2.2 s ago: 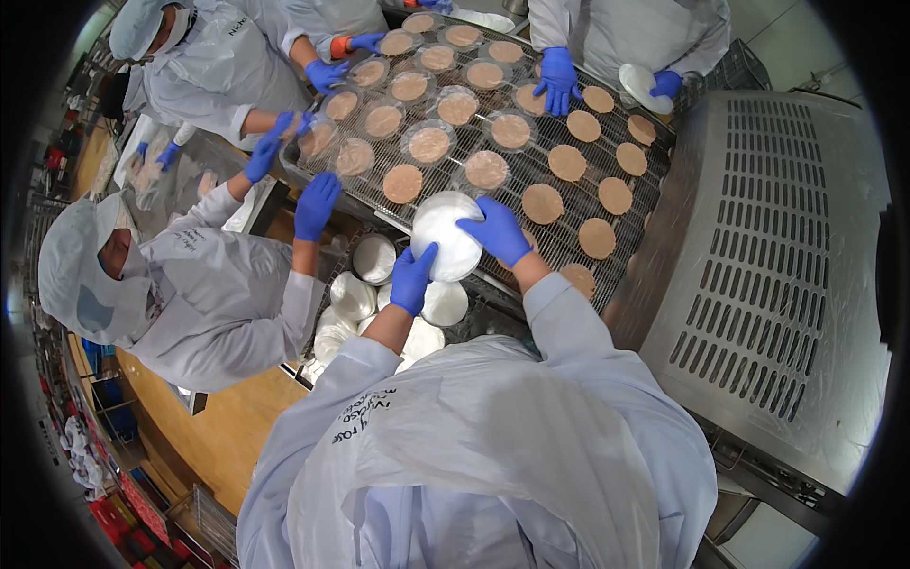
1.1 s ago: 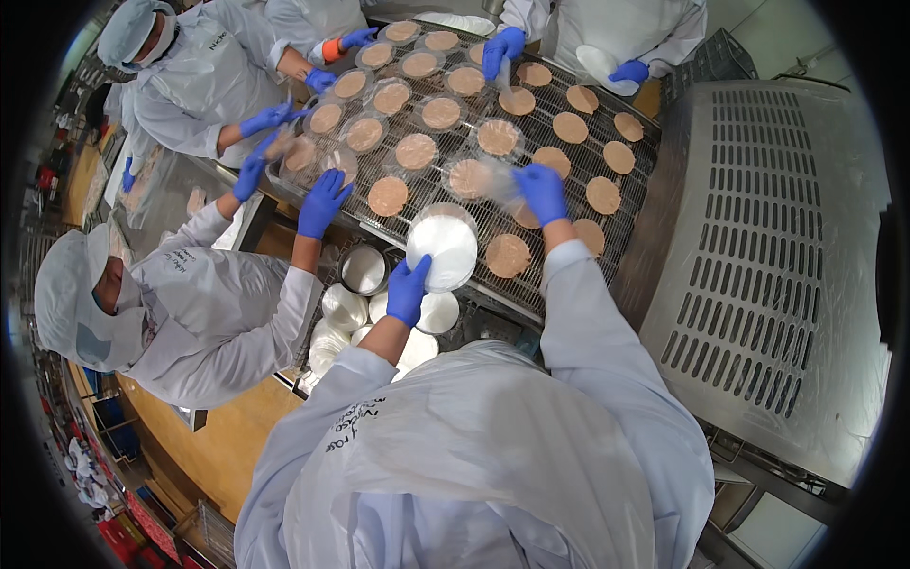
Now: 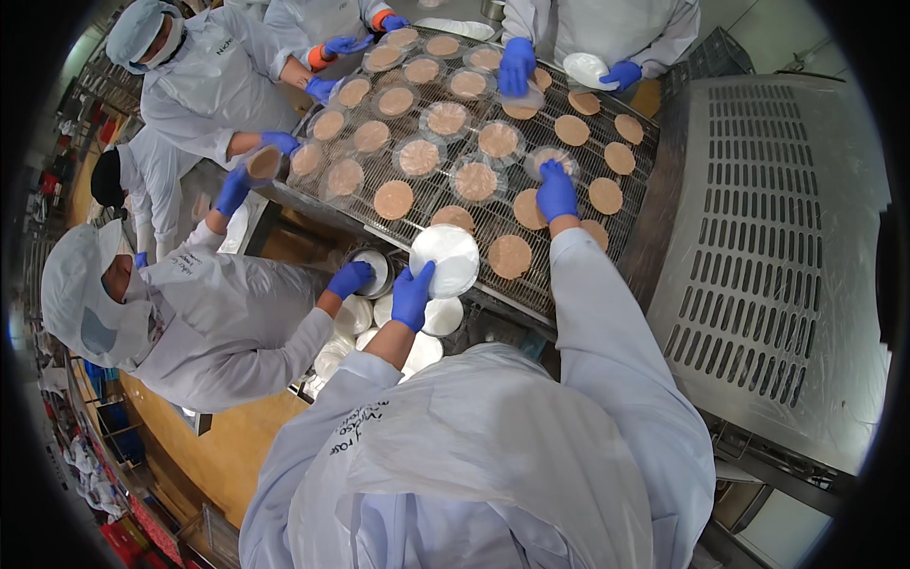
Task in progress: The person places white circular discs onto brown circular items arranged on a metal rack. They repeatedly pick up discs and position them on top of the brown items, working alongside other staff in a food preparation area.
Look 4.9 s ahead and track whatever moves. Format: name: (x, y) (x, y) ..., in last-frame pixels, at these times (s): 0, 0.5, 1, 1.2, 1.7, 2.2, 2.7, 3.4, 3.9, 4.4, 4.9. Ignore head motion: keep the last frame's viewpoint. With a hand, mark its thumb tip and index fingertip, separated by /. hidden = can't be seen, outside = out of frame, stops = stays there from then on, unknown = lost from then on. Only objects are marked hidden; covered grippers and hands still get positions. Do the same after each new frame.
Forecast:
stack of white plastic discs: (445, 260) (455, 247) (453, 259) (457, 253) (453, 256) (444, 248) (449, 252) (434, 224) (432, 224) (411, 238) (439, 227)
translucent plastic disc: (552, 166) (511, 158) (511, 158) (511, 158) (511, 158) (511, 158) (511, 158) (511, 158) (511, 158) (511, 158) hidden
translucent plastic disc: hidden hidden (559, 177) (544, 164) stops
translucent plastic disc: hidden hidden hidden (533, 209) (463, 173) stops
translucent plastic disc: hidden hidden hidden hidden (584, 177) (539, 158) stops
translucent plastic disc: hidden hidden hidden hidden hidden (519, 213) (569, 155) (514, 75) stops
translucent plastic disc: hidden hidden hidden hidden hidden hidden hidden hidden (502, 165) (479, 163) (479, 163)
left hand: (431, 264)/(429, 259) (439, 261)/(435, 256) (435, 272)/(431, 265) (439, 265)/(436, 258) (437, 266)/(434, 258) (430, 257)/(430, 251) (435, 261)/(432, 254) (419, 235)/(418, 231) (419, 234)/(417, 231) (398, 250)/(399, 246) (427, 234)/(424, 230)
right hand: (549, 175)/(548, 168) (476, 228)/(476, 213) (546, 191)/(542, 182) (504, 223)/(502, 211) (583, 171)/(583, 168) (542, 221)/(535, 213) (586, 163)/(586, 153) (501, 128)/(503, 112) (499, 171)/(502, 147) (435, 168)/(435, 162) (520, 135)/(519, 135)

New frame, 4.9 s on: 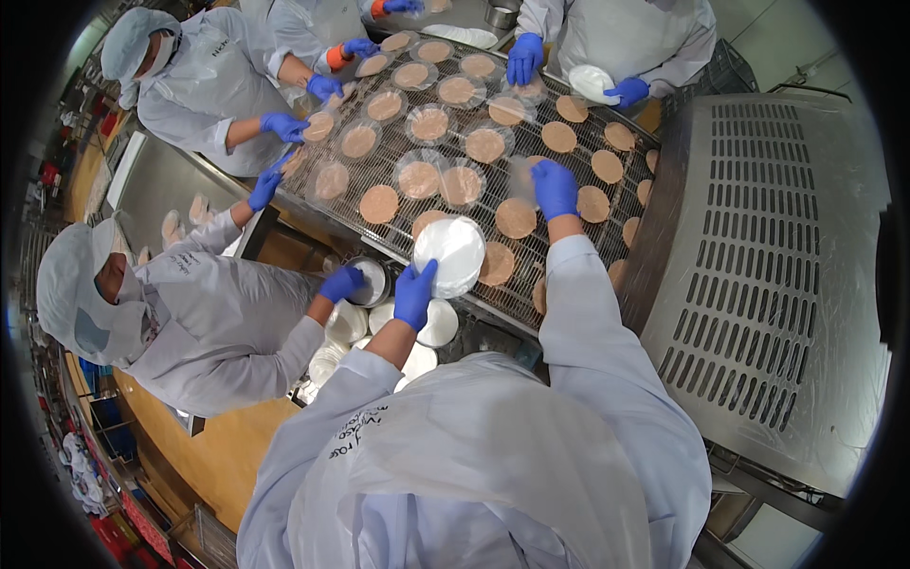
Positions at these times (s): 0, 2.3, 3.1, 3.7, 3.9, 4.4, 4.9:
stack of white plastic discs: (448, 256) (444, 230) (471, 250) (457, 254) (453, 259) (457, 261) (448, 271)
translucent plastic disc: hidden (497, 117) (432, 146) stops
translucent plastic disc: hidden hidden (528, 201) (507, 213) stops
translucent plastic disc: hidden hidden hidden hidden (527, 224) (537, 200) (537, 200)
translucent plastic disc: hidden hidden hidden hidden hidden (529, 243) (499, 237)
left hand: (437, 263)/(434, 258) (429, 235)/(426, 234) (457, 261)/(453, 255) (444, 266)/(441, 259) (440, 272)/(436, 265) (445, 274)/(440, 266) (435, 283)/(430, 276)
right hand: (532, 169)/(530, 167) (501, 139)/(500, 127) (549, 197)/(543, 193) (484, 237)/(485, 230) (549, 206)/(546, 204) (509, 244)/(506, 230) (582, 198)/(582, 192)

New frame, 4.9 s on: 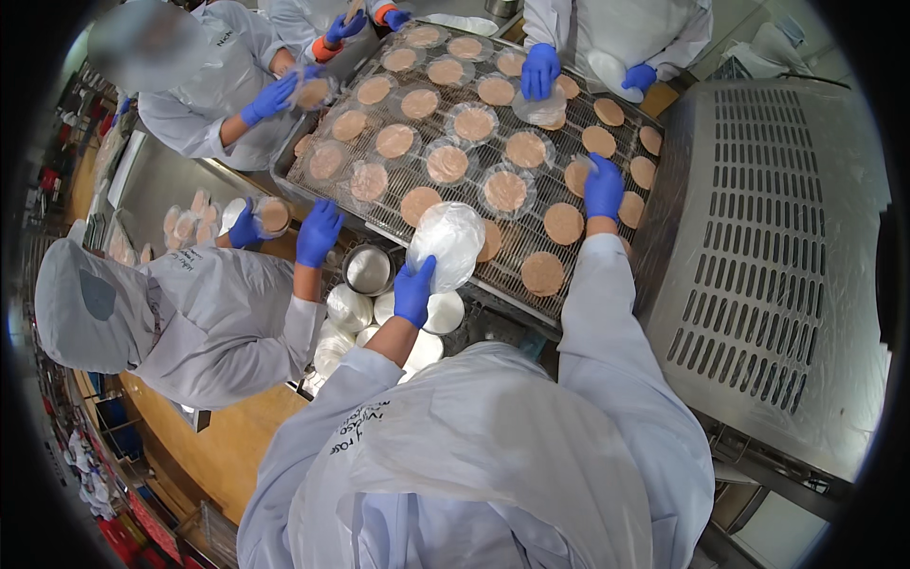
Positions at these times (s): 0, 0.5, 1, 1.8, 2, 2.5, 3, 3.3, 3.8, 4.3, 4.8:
stack of white plastic discs: (446, 246) (453, 237) (453, 245) (463, 275) (448, 280) (432, 269) (442, 240) (448, 229) (463, 235) (435, 263) (443, 248)
translucent plastic disc: (583, 174) (546, 150) (546, 150) hidden hidden hidden hidden hidden hidden hidden hidden
translucent plastic disc: hidden hidden hidden hidden (545, 267) (518, 248) (479, 223) (479, 223) hidden hidden hidden
translucent plastic disc: hidden hidden hidden hidden hidden hidden (468, 201) (540, 144) hidden hidden hidden
left hand: (433, 258)/(429, 253) (439, 248)/(435, 243) (441, 259)/(436, 251) (452, 280)/(450, 276) (437, 285)/(434, 280) (422, 277)/(421, 272) (430, 248)/(428, 245) (431, 239)/(430, 235) (448, 242)/(445, 239) (426, 267)/(424, 264) (431, 250)/(434, 250)
right hand: (584, 169)/(584, 164) (575, 202)/(572, 189) (554, 199)/(554, 184) (543, 279)/(535, 263) (545, 287)/(537, 273) (511, 240)/(506, 226) (486, 195)/(486, 185) (533, 144)/(532, 137) (489, 211)/(483, 203) (499, 234)/(497, 219) (512, 190)/(507, 190)

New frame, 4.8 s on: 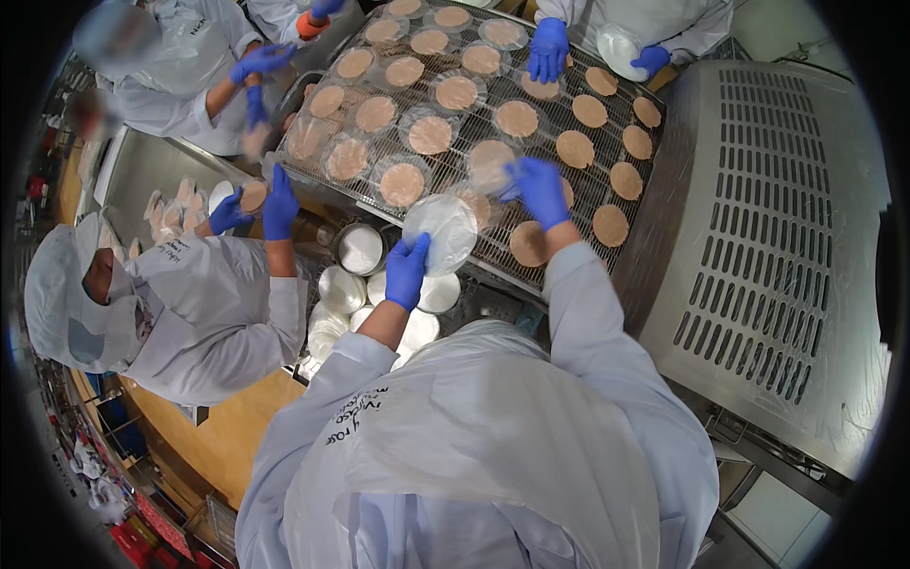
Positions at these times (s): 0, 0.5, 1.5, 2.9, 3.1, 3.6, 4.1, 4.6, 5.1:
stack of white plastic discs: (439, 233) (446, 218) (453, 231) (428, 194) (454, 194) (433, 191) hidden hidden hidden
translucent plastic disc: (491, 174) (526, 173) (483, 152) hidden hidden hidden hidden hidden hidden
left hand: (426, 236)/(429, 236) (432, 222)/(435, 220) (439, 232)/(444, 238) (417, 211)/(420, 196) (439, 209)/(442, 194) (420, 204)/(422, 193) (400, 177)/(405, 170) (281, 265)/(290, 259) (318, 339)/(322, 336)
right hand: (521, 167)/(514, 167) (512, 189)/(508, 173) (545, 205)/(545, 198) (515, 137)/(511, 136) (522, 156)/(512, 146) (483, 108)/(482, 94) (522, 102)/(518, 104) (316, 229)/(308, 224) (309, 314)/(306, 310)

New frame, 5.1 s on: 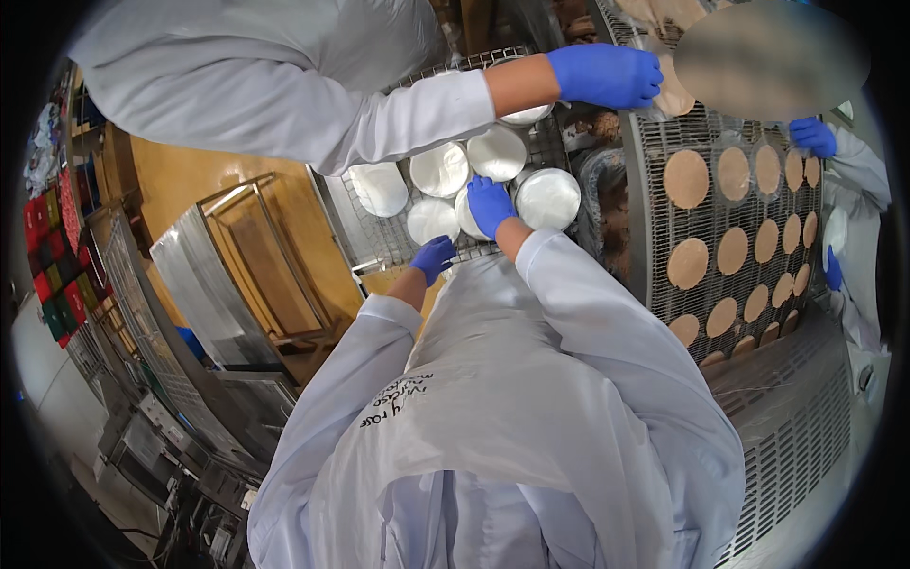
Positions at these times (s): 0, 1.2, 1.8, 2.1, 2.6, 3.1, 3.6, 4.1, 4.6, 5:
stack of white plastic discs: (478, 211) hidden hidden (816, 506) (823, 495) hidden (794, 536) hidden hidden hidden

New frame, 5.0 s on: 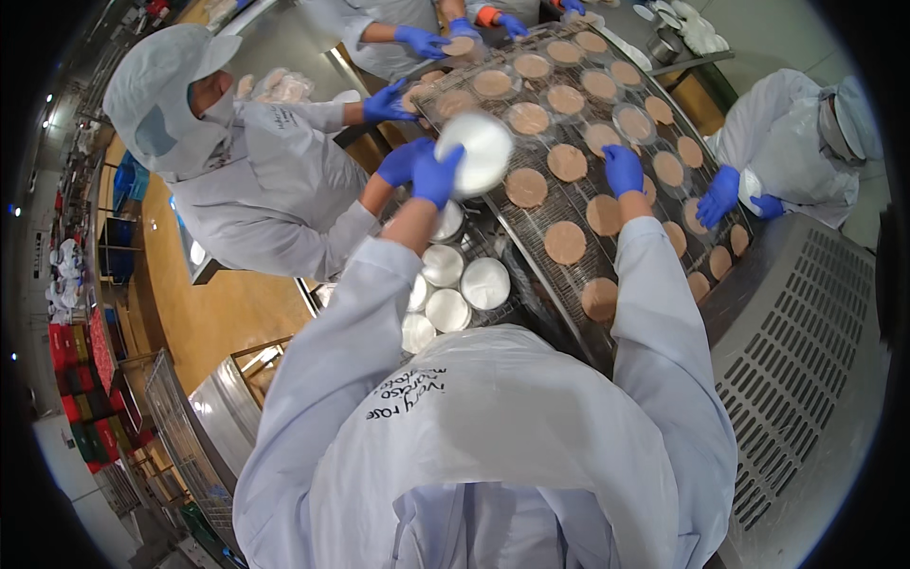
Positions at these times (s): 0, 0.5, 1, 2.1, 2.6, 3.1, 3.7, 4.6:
stack of white plastic discs: (475, 154) (499, 176) (496, 183) (519, 186) (528, 189) (528, 212) (521, 212) (508, 191)
translucent plastic disc: (604, 141) (588, 106) hidden hidden hidden hidden hidden hidden
translucent plastic disc: hidden hidden hidden hidden hidden (623, 154) (614, 127) (614, 127)
translucent plastic disc: hidden hidden hidden hidden hidden hidden (625, 166) (596, 119)
left hand: (470, 157)/(467, 157) (490, 174)/(482, 175) (482, 178)/(477, 179) (507, 182)/(501, 183) (517, 182)/(509, 184) (521, 202)/(511, 202) (508, 207)/(501, 206) (494, 185)/(488, 187)
right hand: (609, 159)/(606, 156) (580, 131)/(574, 117) (539, 144)/(536, 144) (607, 130)/(611, 137) (563, 167)/(563, 164) (615, 167)/(615, 159) (636, 163)/(639, 168) (636, 163)/(635, 168)

